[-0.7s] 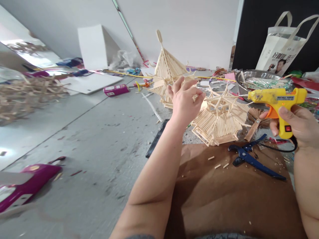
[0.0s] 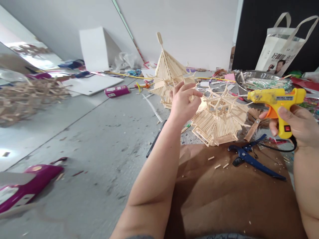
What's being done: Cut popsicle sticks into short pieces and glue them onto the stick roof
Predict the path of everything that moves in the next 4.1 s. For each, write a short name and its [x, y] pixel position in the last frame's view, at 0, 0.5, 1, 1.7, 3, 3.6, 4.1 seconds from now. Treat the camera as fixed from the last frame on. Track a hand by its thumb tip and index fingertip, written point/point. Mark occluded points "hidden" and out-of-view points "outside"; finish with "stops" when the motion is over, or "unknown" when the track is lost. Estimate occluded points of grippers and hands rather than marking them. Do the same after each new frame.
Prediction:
yellow hot glue gun: [279, 104] [274, 102] [264, 106] [269, 105] hidden [278, 127] [278, 127]
left hand: [198, 99]/[202, 98] [195, 105]/[198, 100] [177, 110]/[184, 112] [179, 112]/[190, 110] [214, 157]/[213, 158] [214, 156]/[212, 156] [203, 155]/[209, 155]
right hand: [277, 107]/[267, 111] [273, 102]/[264, 104] [265, 105]/[254, 104] [270, 104]/[261, 103] unknown

